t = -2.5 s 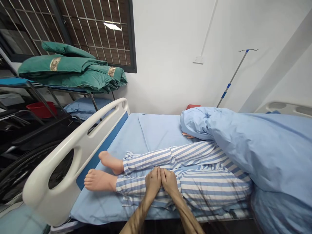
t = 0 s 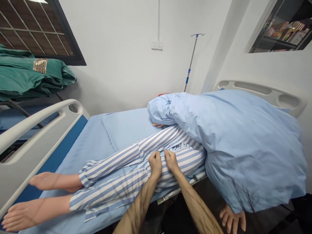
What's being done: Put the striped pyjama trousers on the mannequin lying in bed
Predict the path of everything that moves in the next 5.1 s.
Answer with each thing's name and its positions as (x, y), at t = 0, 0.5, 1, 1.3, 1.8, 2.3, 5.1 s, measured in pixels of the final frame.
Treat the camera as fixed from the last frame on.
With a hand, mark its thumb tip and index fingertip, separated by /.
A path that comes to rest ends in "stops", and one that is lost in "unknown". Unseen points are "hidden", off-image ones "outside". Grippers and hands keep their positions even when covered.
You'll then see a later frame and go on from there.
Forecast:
left hand: (158, 152)/(158, 160) (165, 154)/(167, 161) (174, 144)/(176, 152) (175, 148)/(177, 151) (178, 149)/(179, 152) (186, 145)/(190, 149) (94, 176)/(97, 185)
right hand: (165, 149)/(167, 159) (167, 151)/(168, 157) (179, 143)/(180, 152) (179, 143)/(179, 151) (183, 143)/(183, 151) (189, 140)/(190, 147) (95, 176)/(96, 184)

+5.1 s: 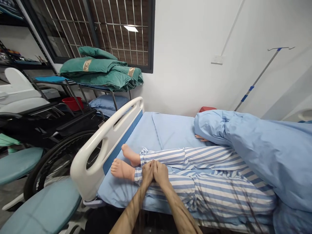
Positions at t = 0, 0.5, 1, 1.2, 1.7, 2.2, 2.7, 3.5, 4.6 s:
left hand: (153, 160)/(154, 168) (162, 160)/(160, 168) (164, 165)/(165, 171) (165, 167)/(166, 174) (175, 163)/(173, 172) (178, 169)/(177, 177) (187, 164)/(185, 172) (196, 171)/(195, 179) (212, 172)/(210, 180)
right hand: (154, 160)/(152, 167) (163, 162)/(159, 169) (164, 164)/(162, 170) (168, 167)/(166, 173) (179, 162)/(177, 171) (182, 169)/(180, 176) (192, 165)/(189, 174) (200, 169)/(198, 177) (220, 170)/(220, 181)

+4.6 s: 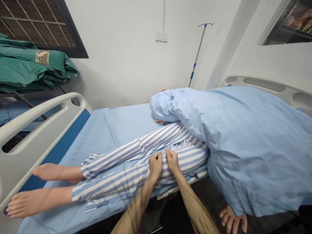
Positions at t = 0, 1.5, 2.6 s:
left hand: (161, 153)/(159, 161) (180, 145)/(179, 152) (188, 145)/(191, 150)
right hand: (166, 148)/(168, 157) (183, 143)/(183, 151) (191, 141)/(192, 147)

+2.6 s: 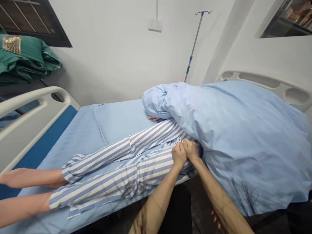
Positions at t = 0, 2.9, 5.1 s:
blue and white striped pyjama trousers: (134, 162) (117, 168) (95, 195)
life-size mannequin: (176, 136) (161, 145) (152, 155)
left hand: (180, 144)/(182, 150) (45, 149)/(49, 162) (41, 120)/(40, 133)
right hand: (184, 140)/(184, 146) outside/(13, 151) outside

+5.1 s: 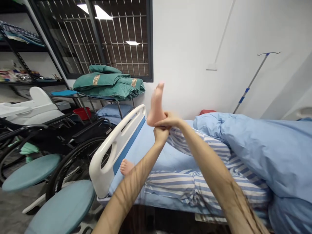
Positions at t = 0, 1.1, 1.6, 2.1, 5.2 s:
blue and white striped pyjama trousers: (197, 174) (199, 171) (196, 171) (201, 171) (189, 170)
life-size mannequin: (232, 166) (228, 163) (227, 163) (230, 166) (215, 160)
right hand: (155, 126)/(158, 120) (140, 157)/(144, 149) (138, 170)/(140, 160) (148, 138)/(149, 130) (145, 159)/(144, 156)

